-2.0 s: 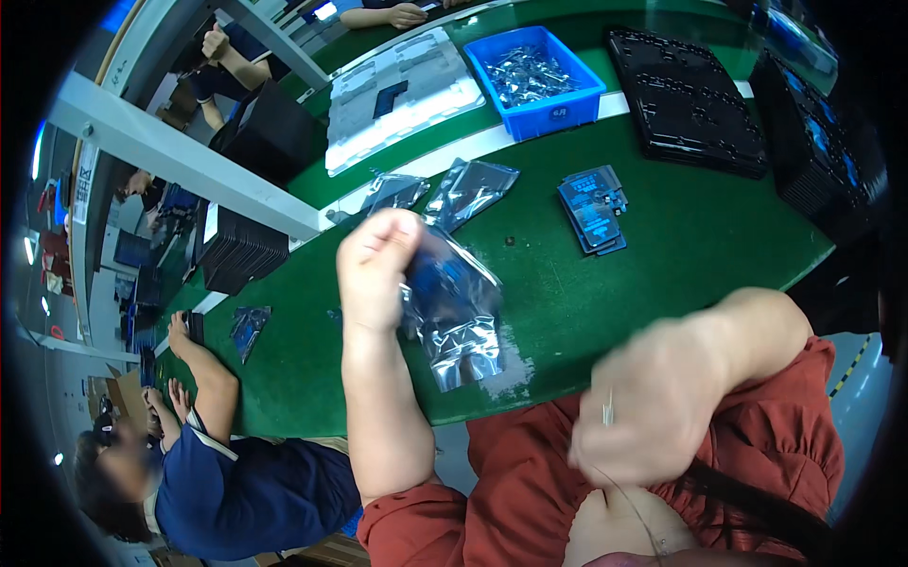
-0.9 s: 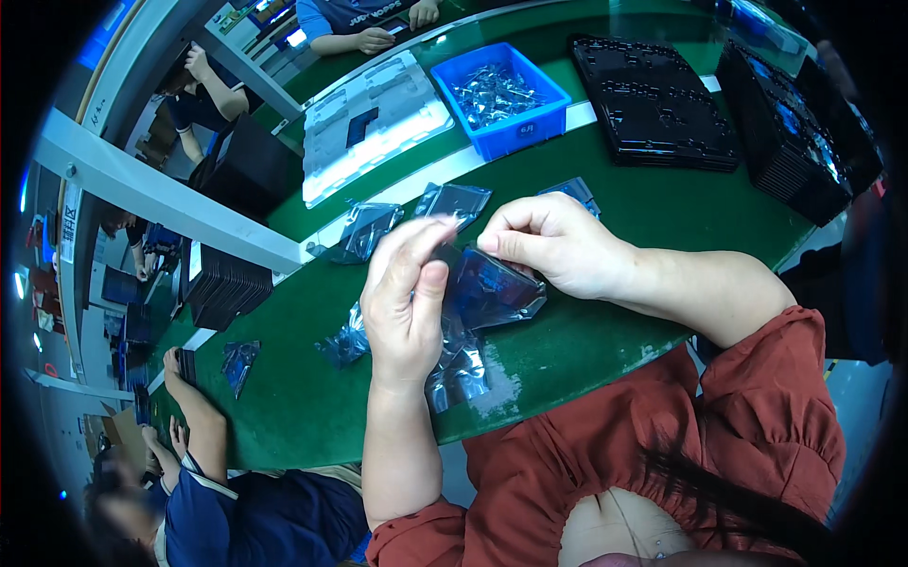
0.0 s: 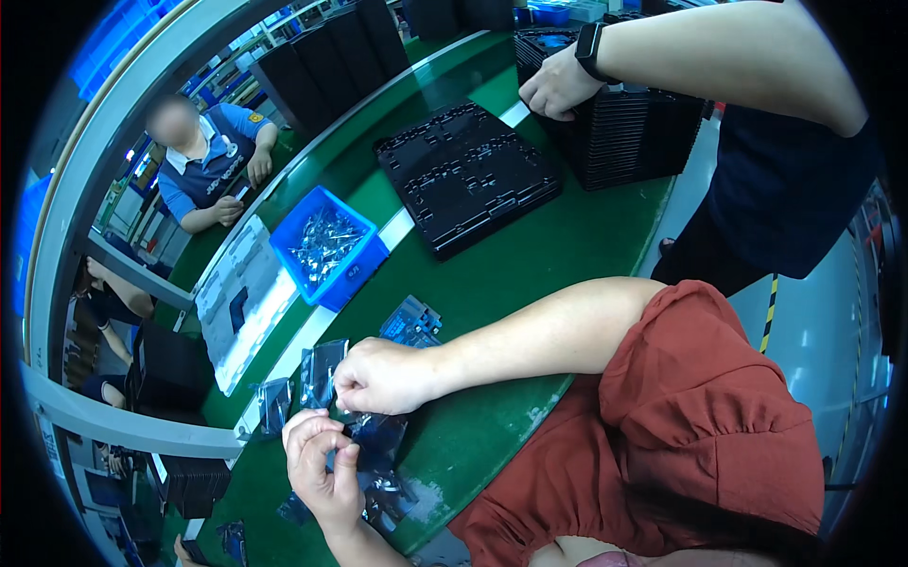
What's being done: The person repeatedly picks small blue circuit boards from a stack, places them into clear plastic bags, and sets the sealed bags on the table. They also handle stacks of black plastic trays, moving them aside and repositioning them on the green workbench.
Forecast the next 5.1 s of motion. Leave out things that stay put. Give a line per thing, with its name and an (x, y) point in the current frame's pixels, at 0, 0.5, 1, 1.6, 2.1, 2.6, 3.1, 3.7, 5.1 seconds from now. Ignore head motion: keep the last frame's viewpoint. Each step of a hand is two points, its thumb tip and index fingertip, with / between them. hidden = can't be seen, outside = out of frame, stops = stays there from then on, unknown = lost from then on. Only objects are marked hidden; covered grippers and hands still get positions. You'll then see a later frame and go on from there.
silver antistatic bag: (377, 432) (379, 432) (379, 427) (353, 431) (341, 433) (352, 431) (336, 440) stops
small blue circuit board: hidden hidden hidden hidden hidden (337, 416) (317, 392) (290, 423) hidden
left hand: (360, 442)/(346, 443) (364, 429)/(352, 425) (368, 434)/(358, 436) (348, 424)/(337, 427) (325, 428)/(320, 423) (315, 422)/(311, 414) (295, 418)/(305, 409) (274, 439)/(275, 426) (223, 470)/(208, 467)
right hand: (340, 404)/(354, 401) (355, 406)/(369, 402) (365, 396)/(360, 392) (365, 394)/(363, 387) (356, 424)/(314, 407) (357, 415)/(348, 402) (336, 371)/(330, 358) (325, 387)/(278, 373) (403, 422)/(360, 402)

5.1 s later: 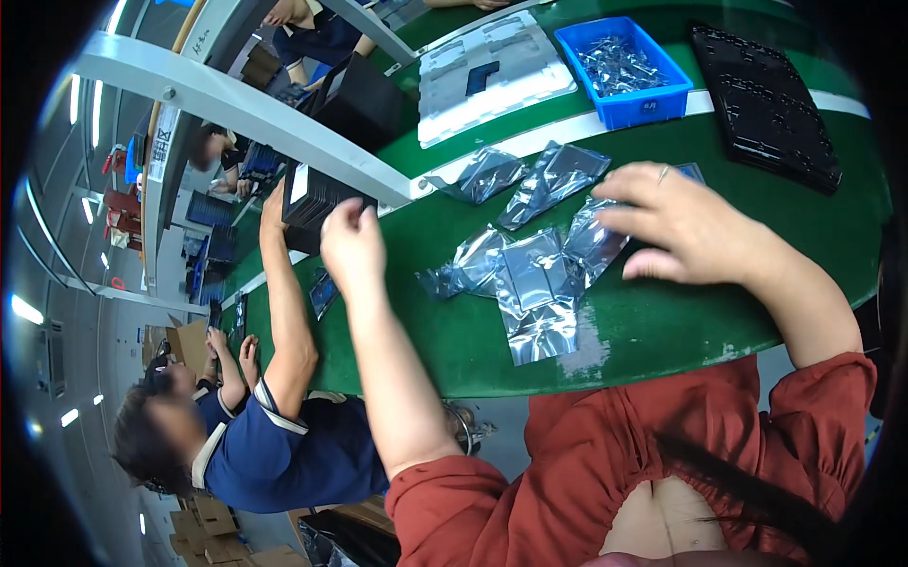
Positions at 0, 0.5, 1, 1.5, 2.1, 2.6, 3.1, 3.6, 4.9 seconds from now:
silver antistatic bag: (536, 298) (536, 298) (522, 245) (563, 193) (538, 256) (598, 291) (604, 325) (597, 338) (585, 238)
left hand: (372, 213)/(354, 204) (335, 266)/(335, 272) (424, 294)/(419, 284) (528, 189)/(503, 145) (525, 200)/(526, 204) (578, 229)/(576, 225) (618, 268)/(609, 272) (620, 274)/(615, 284) (544, 190)/(551, 196)
right hand: (632, 267)/(610, 219) (560, 264)/(541, 244) (534, 251)/(499, 271) (573, 222)/(561, 208) (527, 287)/(550, 300) (612, 230)/(617, 208) (630, 285)/(641, 265) (643, 300)/(660, 288) (622, 216)/(606, 208)

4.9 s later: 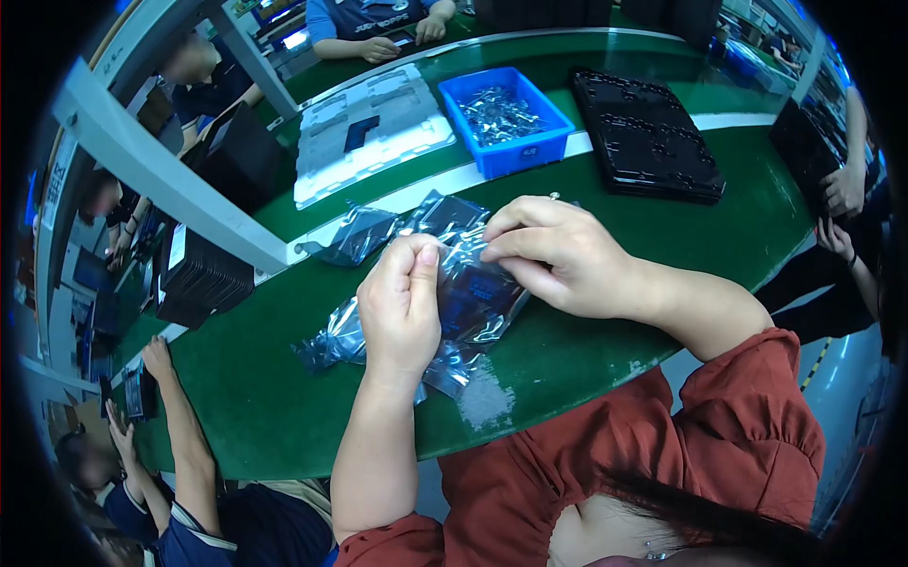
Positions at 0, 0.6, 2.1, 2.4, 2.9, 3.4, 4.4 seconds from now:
silver antistatic bag: (475, 291) (476, 310) (429, 327) stops
upper stack of blue circuit boards: (573, 230) (573, 230) (574, 228) (627, 130) (682, 123) (641, 87) hidden
left hand: (430, 246)/(436, 252) (446, 254)/(450, 253) (398, 265)/(379, 253) (403, 266)/(388, 254) (392, 275)/(377, 263) (385, 284)/(376, 272) (400, 274)/(390, 262)
right hand: (511, 264)/(495, 258) (496, 295)/(496, 283) (591, 252)/(543, 174) (641, 164)/(611, 96) (690, 158)/(665, 94) (649, 111)/(623, 67) (699, 139)/(706, 125)

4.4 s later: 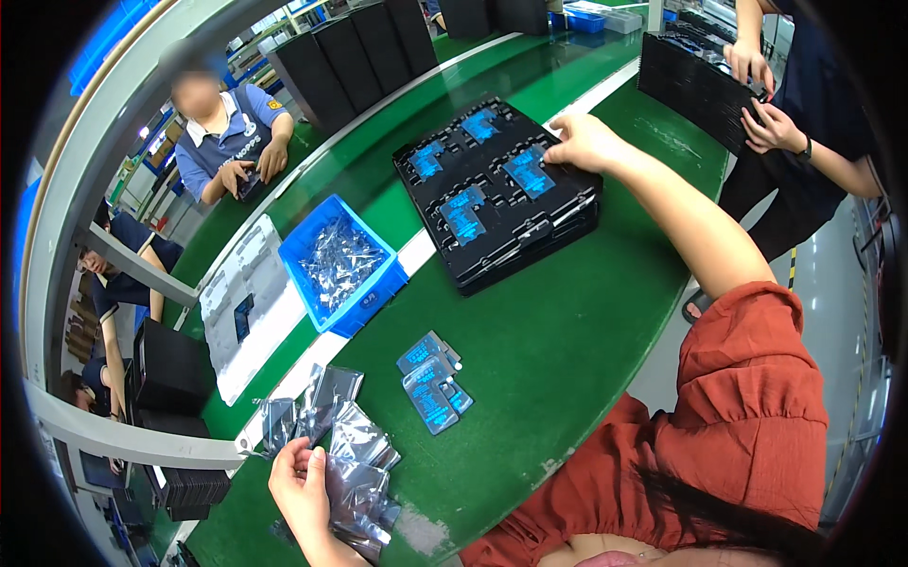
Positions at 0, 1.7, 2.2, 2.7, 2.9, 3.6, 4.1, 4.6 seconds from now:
lower stack of blue circuit boards: (433, 383) (434, 380) (454, 405) (462, 211) (514, 182) hidden hidden hidden
small blue circuit board: (243, 316) (243, 316) (243, 316) (243, 316) (243, 316) (243, 316) (241, 324) (241, 352)
black plastic tray: (492, 181) (630, 179) hidden hidden hidden hidden hidden hidden
left hand: (319, 453)/(308, 444) (298, 451)/(291, 444) (300, 455)/(288, 446) (302, 457)/(291, 449) (301, 458)/(290, 450) (309, 463)/(296, 454) (351, 472)/(308, 449) (359, 478)/(312, 451)
right hand: (550, 157)/(555, 132) (459, 406)/(408, 350) (487, 406)/(419, 373) (488, 238)/(433, 183) (540, 214)/(484, 159) (438, 159)/(414, 137) (260, 344)/(250, 319) (255, 361)/(249, 337)

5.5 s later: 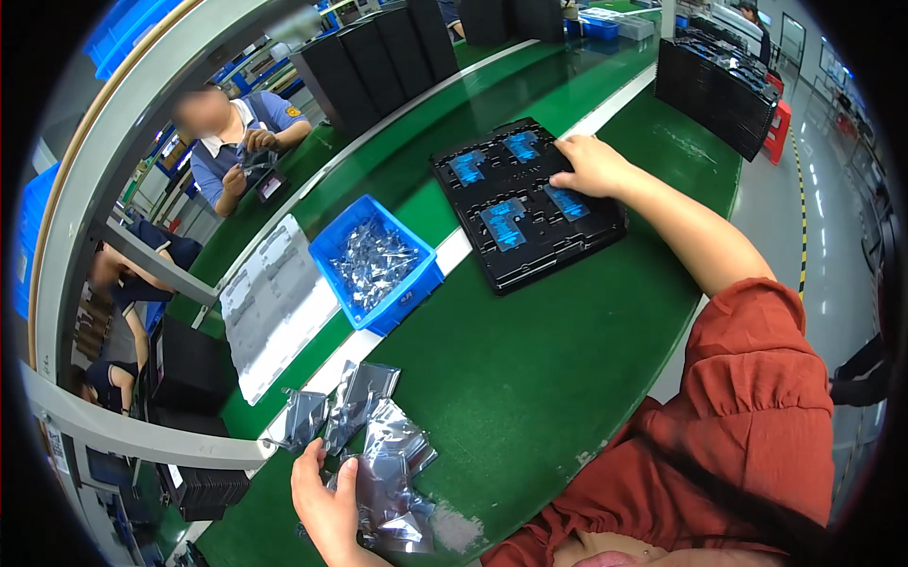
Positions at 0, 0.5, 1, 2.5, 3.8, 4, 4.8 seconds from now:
silver antistatic bag: (400, 435) (400, 435) (400, 435) (400, 435) (373, 495) (362, 509) (389, 508)
folded antistatic bag: (304, 420) (300, 418) (295, 419) (295, 419) (291, 402) (304, 455) hidden
folded antistatic bag: (359, 398) (359, 398) (359, 398) (359, 398) (359, 398) (359, 398) (368, 369)
crumpled antistatic bag: (317, 515) (317, 515) (317, 515) (317, 515) (371, 521) (358, 528) (377, 508)
small blue circuit board: (467, 167) (467, 167) (515, 97) (608, 131) stops
black plastic tray: (524, 197) (522, 193) (576, 137) (650, 161) stops
left hand: (351, 467)/(318, 447) (329, 470)/(277, 452) (347, 466)/(294, 443) (288, 479)/(268, 469) (383, 522)/(337, 499) (382, 532)/(308, 517) (381, 516)/(362, 499)
right hand: (556, 181)/(564, 151) (585, 174)/(595, 167) (642, 136)/(634, 125) (560, 258)/(550, 225) (310, 418)/(287, 379) (333, 458)/(330, 451) (376, 417)/(376, 408)

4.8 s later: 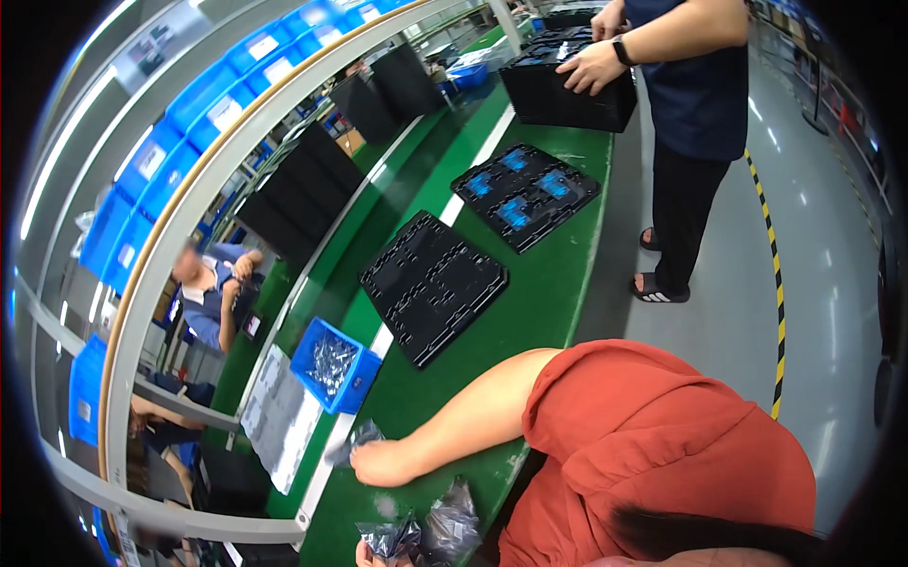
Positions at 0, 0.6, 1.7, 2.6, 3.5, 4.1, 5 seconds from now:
silver antistatic bag: (453, 520) (453, 520) (453, 520) (460, 542) (389, 508) (296, 516) (335, 494)
right hand: (374, 478)/(374, 472) (357, 394)/(335, 379) (479, 413)/(456, 427) (483, 543)/(432, 551) (449, 458)/(416, 430) (511, 319)/(494, 290) (682, 227)/(674, 213)

